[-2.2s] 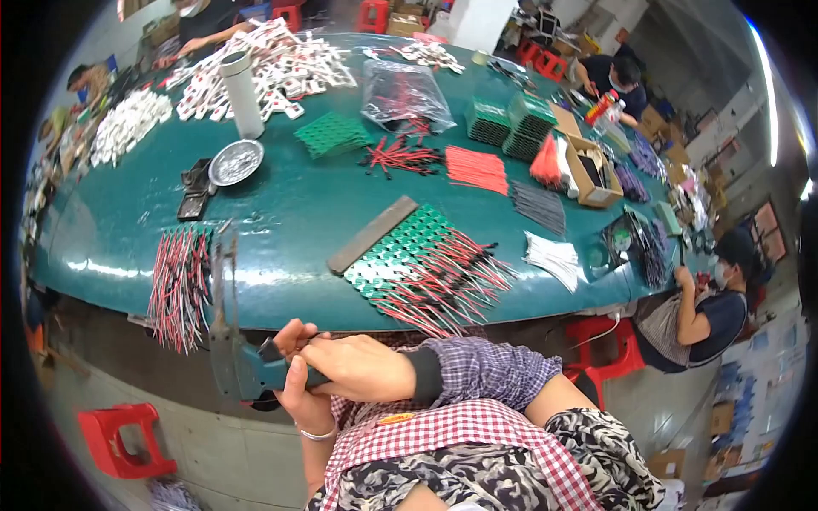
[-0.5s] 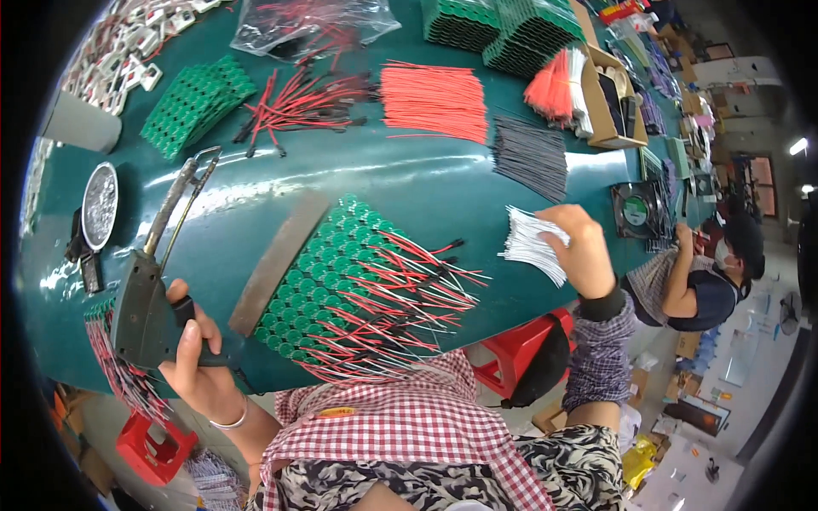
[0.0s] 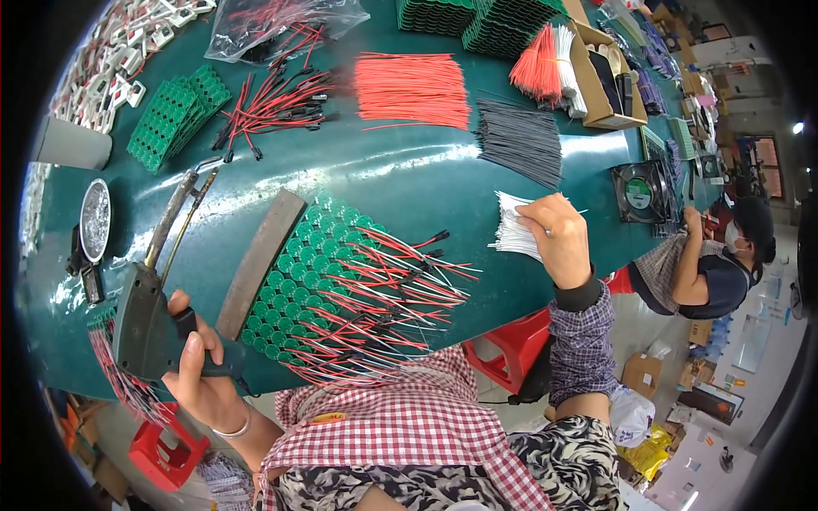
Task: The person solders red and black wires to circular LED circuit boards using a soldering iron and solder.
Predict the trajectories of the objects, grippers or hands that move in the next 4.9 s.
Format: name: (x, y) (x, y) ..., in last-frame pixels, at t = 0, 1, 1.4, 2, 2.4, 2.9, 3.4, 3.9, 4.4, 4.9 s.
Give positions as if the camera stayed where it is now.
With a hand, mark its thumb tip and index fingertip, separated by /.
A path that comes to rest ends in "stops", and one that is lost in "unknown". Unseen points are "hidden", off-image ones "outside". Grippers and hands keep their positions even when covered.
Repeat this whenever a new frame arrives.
dark green soldering gun: (144, 296) (161, 297) (169, 292) (255, 297) (291, 313) (300, 313) (290, 326) (291, 319) (285, 328) (296, 327)
small bunch of white wires: (543, 221) (530, 193) (548, 214) (423, 236) (409, 240) (409, 242) (408, 242) (409, 242) (405, 250) (402, 250)
left hand: (193, 337)/(156, 295) (202, 333)/(173, 286) (203, 324)/(180, 283) (285, 340)/(258, 301) (304, 346)/(292, 327) (310, 349)/(297, 331) (306, 361)/(294, 339) (306, 355)/(294, 332) (303, 364)/(288, 341) (309, 362)/(296, 346)
right hand: (527, 219)/(522, 210) (476, 215)/(477, 207) (518, 197)/(503, 183) (397, 238)/(384, 217) (391, 246)/(374, 223) (390, 249)/(375, 224) (391, 251)/(374, 224) (390, 250)/(374, 225) (384, 259)/(368, 235) (381, 263)/(365, 238)

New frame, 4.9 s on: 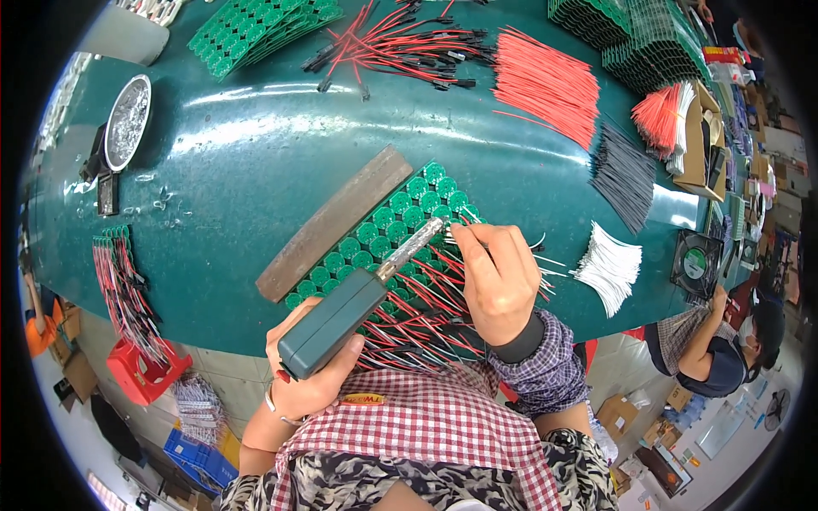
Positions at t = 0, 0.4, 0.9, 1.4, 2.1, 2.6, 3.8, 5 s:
dark green soldering gun: (353, 299) (344, 305) (338, 303) (337, 311) (341, 317) (334, 318) (338, 326) (320, 331)
small bunch of white wires: (496, 250) (495, 250) (494, 249) (482, 266) hidden hidden (469, 277) (466, 288)
left hand: (359, 341)/(349, 320) (352, 347)/(344, 326) (350, 347)/(337, 317) (347, 352)/(334, 328) (348, 357)/(339, 338) (344, 358)/(334, 334) (342, 365)/(333, 349) (335, 367)/(321, 341)
right hand: (466, 255)/(462, 226) (465, 254)/(462, 225) (467, 253)/(463, 225) (456, 258)/(447, 241) unknown

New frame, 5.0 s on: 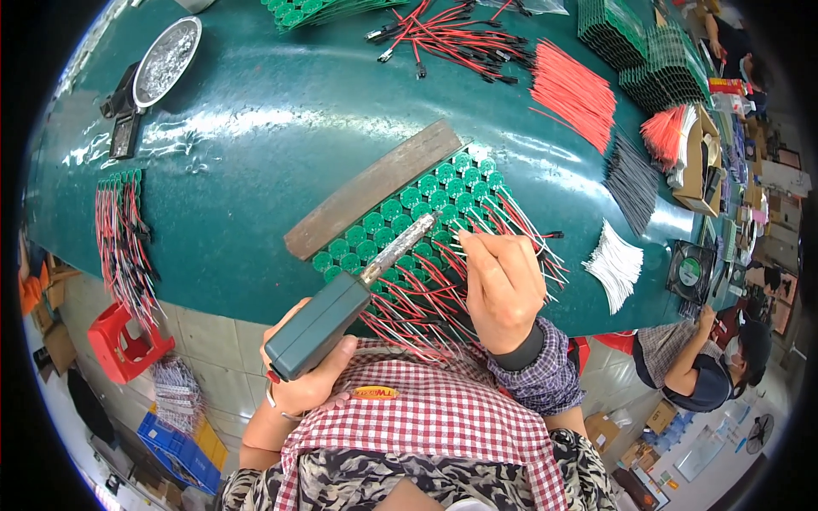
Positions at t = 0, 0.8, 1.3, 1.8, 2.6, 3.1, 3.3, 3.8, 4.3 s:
dark green soldering gun: (337, 303) (350, 309) (334, 313) (335, 315) (337, 317) (336, 319) (324, 324) stops
small bunch of white wires: (496, 264) (483, 265) (482, 265) (483, 265) (470, 271) (469, 269) (468, 269) (471, 269) (459, 282)
left hand: (349, 343)/(338, 313) (352, 348)/(344, 330) (344, 350)/(335, 328) unknown
right hand: (472, 254)/(468, 231) (460, 260)/(452, 235) (460, 261)/(452, 235) (463, 258)/(454, 234) (445, 260)/(436, 245) (446, 263)/(435, 242) (447, 261)/(436, 242) (452, 259)/(443, 241) (441, 270)/(428, 257)

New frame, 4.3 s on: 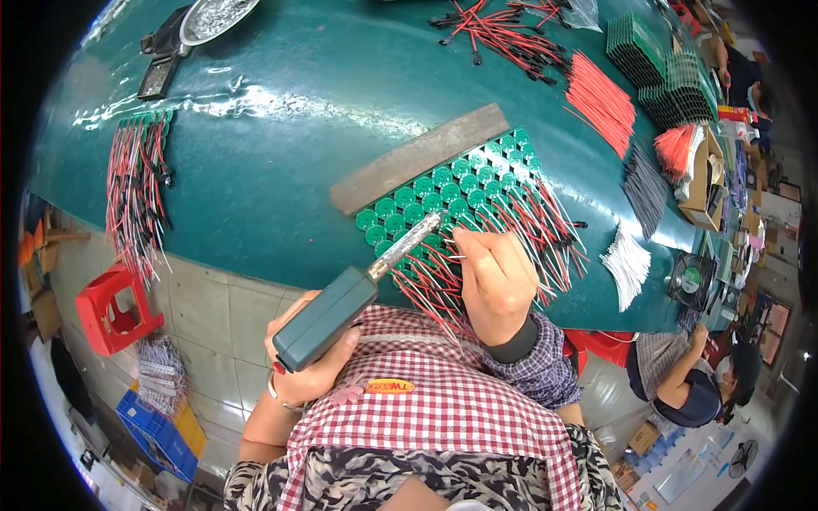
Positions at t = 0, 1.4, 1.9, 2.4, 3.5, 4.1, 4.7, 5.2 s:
dark green soldering gun: (344, 296) (350, 299) (337, 306) (343, 302) (338, 306) (345, 308) (324, 312) (315, 313)
small bunch of white wires: (488, 261) (482, 255) (483, 254) hidden (470, 259) (469, 258) (468, 257) (459, 257)
left hand: (350, 335)/(343, 309) (353, 337)/(347, 313) (349, 340)/(343, 317) (352, 340)/(345, 316) (346, 344)/(338, 321) (348, 345)/(341, 327) (339, 345)/(330, 318) (332, 345)/(321, 325)

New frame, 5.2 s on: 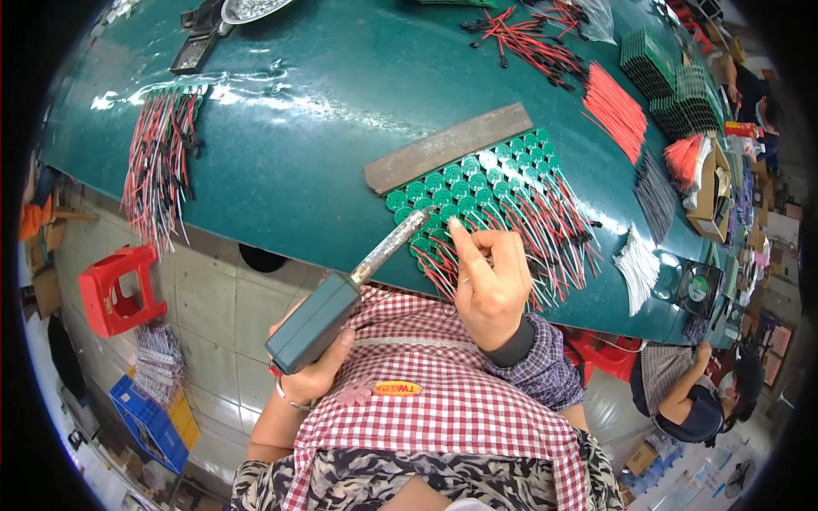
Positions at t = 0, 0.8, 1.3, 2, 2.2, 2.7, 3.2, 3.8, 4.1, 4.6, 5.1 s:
dark green soldering gun: (330, 300) (349, 310) (315, 321) (305, 304) (298, 304) (324, 319) (336, 319) (321, 332) (318, 326) (334, 316) (341, 319)
small bunch of white wires: (481, 250) (461, 262) (460, 262) (592, 236) hidden hidden hidden hidden hidden hidden hidden
left hand: (344, 335)/(335, 313) (353, 344)/(345, 326) (335, 347)/(325, 325) (328, 338)/(315, 307) (325, 337)/(309, 305) (342, 352)/(330, 331) (347, 352)/(337, 331) (341, 358)/(332, 340) (339, 356)/(332, 332) (345, 350)/(336, 329) (349, 350)/(342, 330)
right hand: (469, 258)/(456, 220) (453, 251)/(451, 235) (454, 251)/(450, 235) (583, 232)/(584, 205) (521, 258)/(530, 197) (433, 254)/(433, 243) stops

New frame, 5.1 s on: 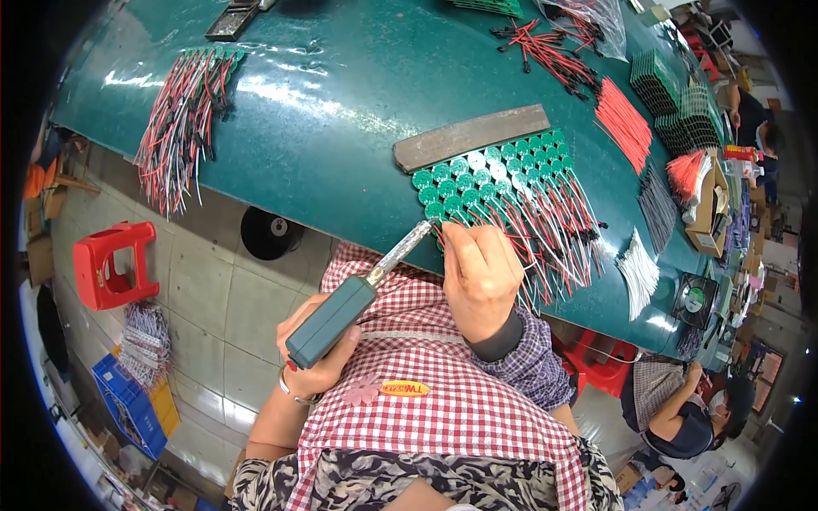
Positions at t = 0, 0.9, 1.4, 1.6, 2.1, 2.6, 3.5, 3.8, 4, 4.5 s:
dark green soldering gun: (348, 300) (189, 43) (251, 58) (304, 85) (330, 75) (367, 67) (408, 143) (440, 176) (469, 186) (476, 193)
small bunch of black wires: hidden hidden hidden hidden (645, 202) (659, 203) (598, 212) (588, 215) stops
left hand: (353, 334)/(347, 312) (234, 71)/(217, 59) (292, 113)/(272, 81) (331, 148)/(309, 109) (358, 143)/(334, 98) (393, 137)/(362, 81) (426, 209)/(408, 157) (434, 234)/(433, 185) (464, 232)/(458, 205) (469, 234)/(468, 211)
right hand: (450, 241)/(450, 226) (444, 240)/(444, 228) (516, 282)/(519, 260) (648, 236)/(651, 229) (639, 199)/(644, 195) (652, 193)/(655, 187) (574, 202)/(575, 180) (563, 205)/(570, 181) stops

